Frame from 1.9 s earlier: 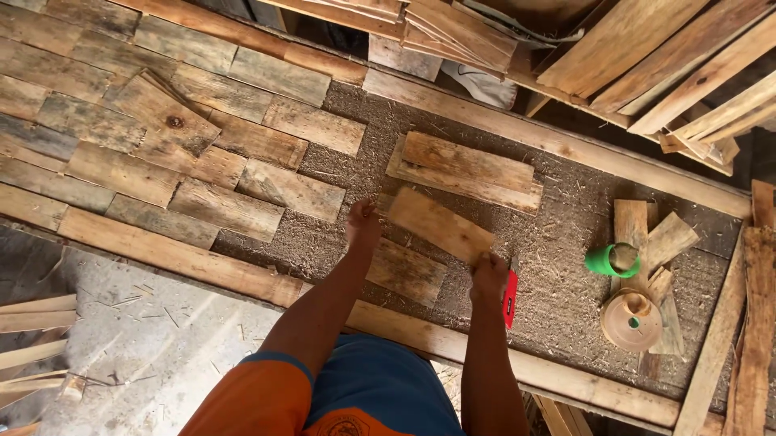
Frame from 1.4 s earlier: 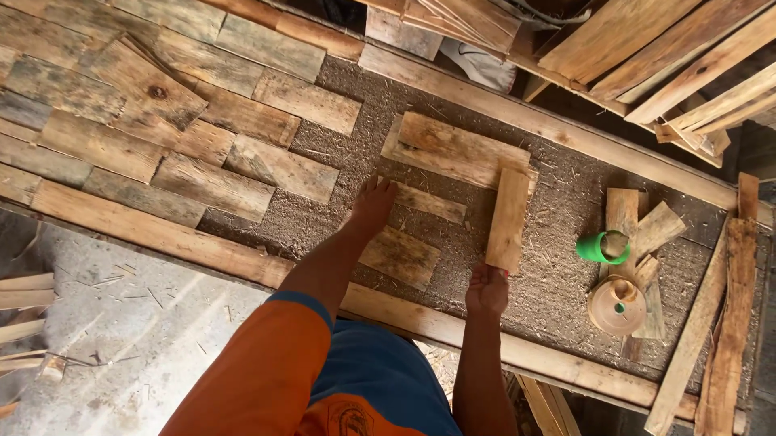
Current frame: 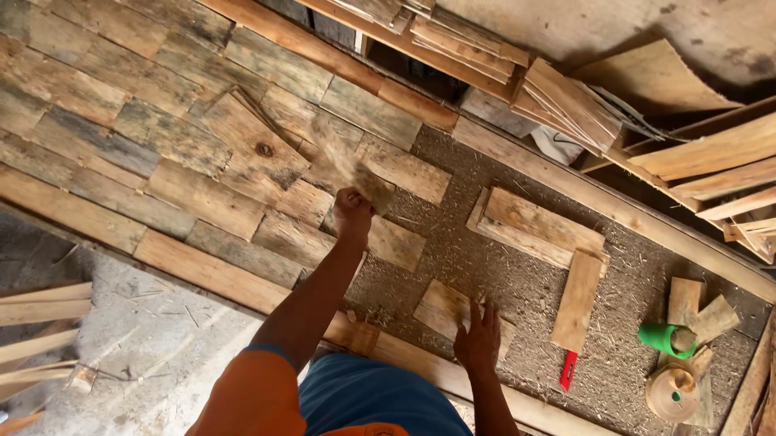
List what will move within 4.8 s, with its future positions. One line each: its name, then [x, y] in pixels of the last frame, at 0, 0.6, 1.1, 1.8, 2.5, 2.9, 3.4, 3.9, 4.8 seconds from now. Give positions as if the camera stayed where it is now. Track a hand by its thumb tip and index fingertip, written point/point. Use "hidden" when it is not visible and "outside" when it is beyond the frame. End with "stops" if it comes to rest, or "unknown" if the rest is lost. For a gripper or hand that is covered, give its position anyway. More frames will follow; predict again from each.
dark-stained wood veneer piece: [461, 320] [461, 320] [458, 321] [467, 316] [462, 283] [458, 284] [454, 284] [454, 285] [464, 288]
narrow wood veneer offcut: [349, 163] [348, 11] hidden hidden hidden hidden hidden hidden hidden
red utility knife: [567, 368] [567, 368] [567, 368] [567, 368] [567, 368] [567, 368] [567, 368] [570, 363] [537, 331]
left hand: [370, 201]/[362, 191] [390, 47]/[373, 37] [399, 249]/[401, 248] [415, 297]/[418, 282] [445, 307]/[442, 293] [427, 309]/[433, 292] [416, 295]/[423, 286] [418, 297]/[423, 292] [439, 328]/[449, 300]
right hand: [460, 322]/[476, 296] [460, 328]/[475, 300] [469, 331]/[484, 303] [511, 335]/[515, 332] [463, 333]/[463, 331] [457, 340]/[457, 337] [534, 352]/[549, 347] [560, 365]/[579, 367] [532, 335]/[540, 321]

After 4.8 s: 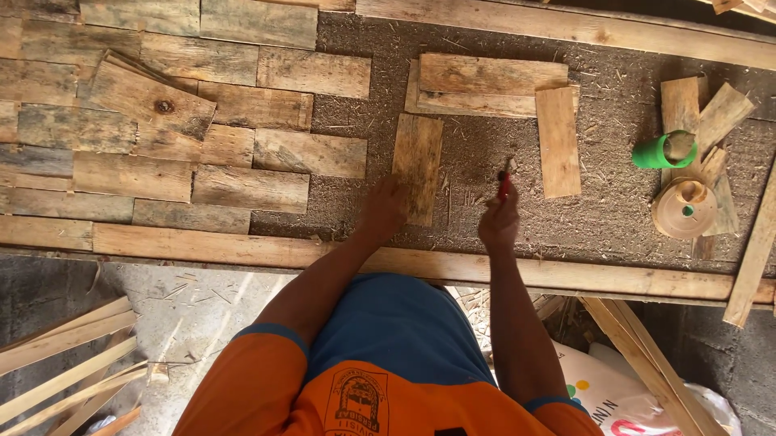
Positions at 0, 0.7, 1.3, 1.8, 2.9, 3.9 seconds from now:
light tan wood veneer piece: [558, 142] [558, 138] [562, 132] [453, 178] [434, 180] [436, 179]
dark-stained wood veneer piece: [417, 170] [424, 173] [433, 168] [423, 161] [413, 171] [412, 191]
red utility knife: [504, 188] [597, 180] [593, 172] [471, 217] stops
left hand: [406, 219]/[407, 188] [416, 229]/[418, 196] [420, 221]/[421, 190] [431, 204]/[432, 195] [412, 203]/[409, 200] [433, 133]/[441, 131]
right hand: [502, 194]/[509, 177] [543, 190]/[598, 176] [575, 183]/[578, 180] [460, 228]/[460, 223] [435, 238]/[452, 216] [437, 235]/[451, 214]

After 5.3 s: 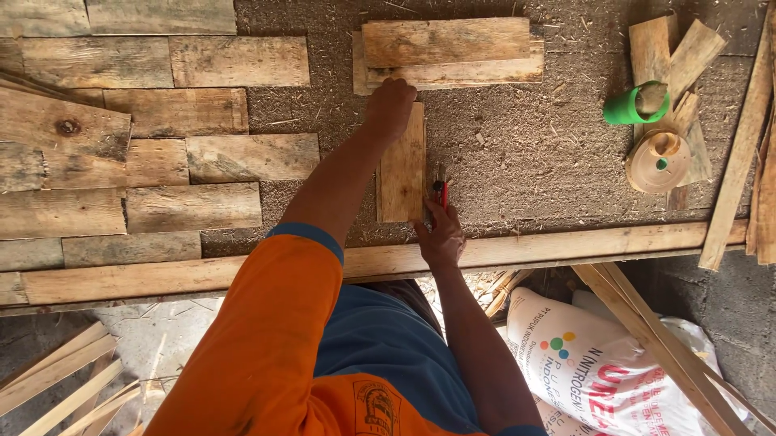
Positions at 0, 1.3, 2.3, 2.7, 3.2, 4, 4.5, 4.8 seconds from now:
red utility knife: [443, 196] [446, 194] [444, 192] [436, 149] [425, 127] [424, 127] [423, 132] [423, 140]
left hand: [400, 105]/[404, 103] [393, 121]/[398, 118] [399, 173]/[405, 143] [403, 171]/[410, 141] [403, 191]/[411, 137] stops
right hand: [411, 224]/[429, 202] [414, 224]/[431, 201] [416, 225]/[431, 198] [436, 186]/[429, 150] [428, 160]/[437, 117] [425, 162]/[435, 117] [428, 163]/[432, 122] [427, 173]/[432, 132]

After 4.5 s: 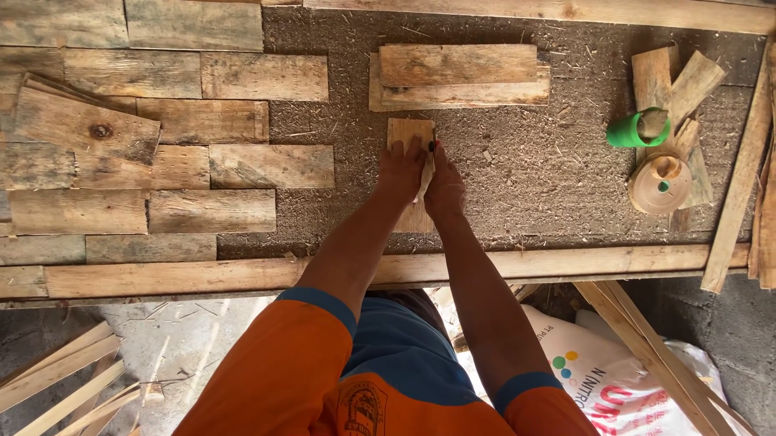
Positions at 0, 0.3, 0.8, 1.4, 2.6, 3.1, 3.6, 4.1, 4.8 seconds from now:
red utility knife: [433, 149] [434, 158] [434, 173] [433, 192] [430, 212] [429, 232] [431, 252] [452, 205] [447, 132]
right hand: [436, 178]/[442, 140] [435, 188]/[442, 149] [436, 198]/[440, 163] [434, 219]/[443, 185] [432, 248]/[439, 212] [433, 270]/[438, 232] [433, 285]/[439, 248] [446, 223]/[449, 195] [432, 175]/[443, 134]

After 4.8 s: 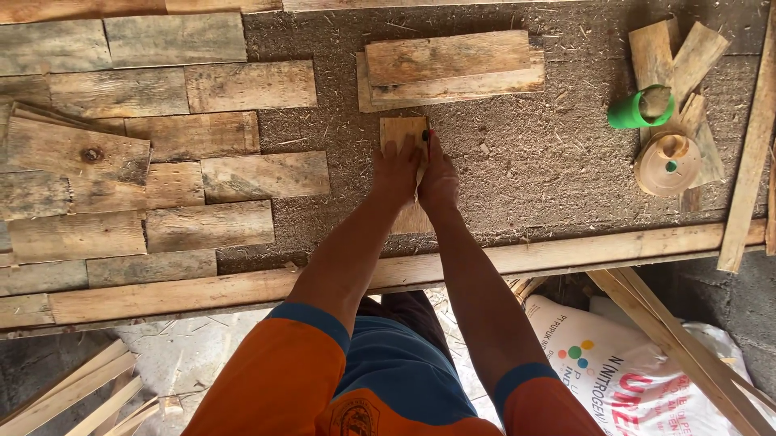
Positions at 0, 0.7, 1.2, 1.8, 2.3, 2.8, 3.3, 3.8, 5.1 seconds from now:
light tan wood veneer piece: [405, 176] [406, 175] [407, 175] [405, 175] [406, 174] [407, 176] [412, 170] [416, 168] [428, 177]
red utility knife: [427, 138] [428, 165] [449, 190] [458, 233] [525, 207] [527, 245] stops
thin wood sliver: hidden hidden [455, 184] [527, 209] stops
left hand: [408, 201]/[416, 147] [407, 205]/[417, 148] [402, 204]/[417, 147] [404, 203]/[417, 145] [414, 200]/[405, 151] [409, 190]/[400, 154] [403, 192]/[378, 158] [413, 196]/[376, 152] [414, 181]/[411, 164]
right hand: [429, 173]/[437, 130] [434, 206]/[436, 161] [455, 212]/[458, 179] [466, 246]/[468, 210] [491, 220]/[503, 183] [422, 141]/[412, 128] [407, 142]/[385, 106] [409, 136]/[391, 104] [443, 226]/[467, 199]

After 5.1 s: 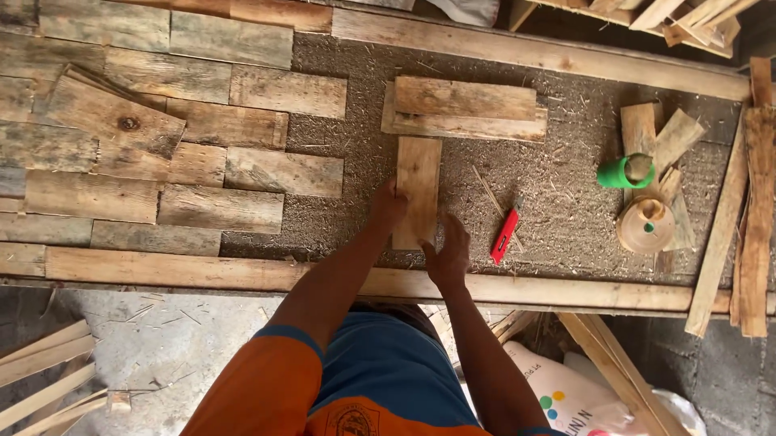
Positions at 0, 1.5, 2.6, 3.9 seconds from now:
red utility knife: [504, 235] [504, 235] [504, 235] [456, 143]
left hand: [403, 197]/[403, 181] [384, 185]/[375, 175] [407, 202]/[408, 186] [410, 229]/[420, 177]
right hand: [424, 239]/[449, 217] [403, 244]/[423, 210] [408, 247]/[424, 209] [432, 181]/[444, 157]

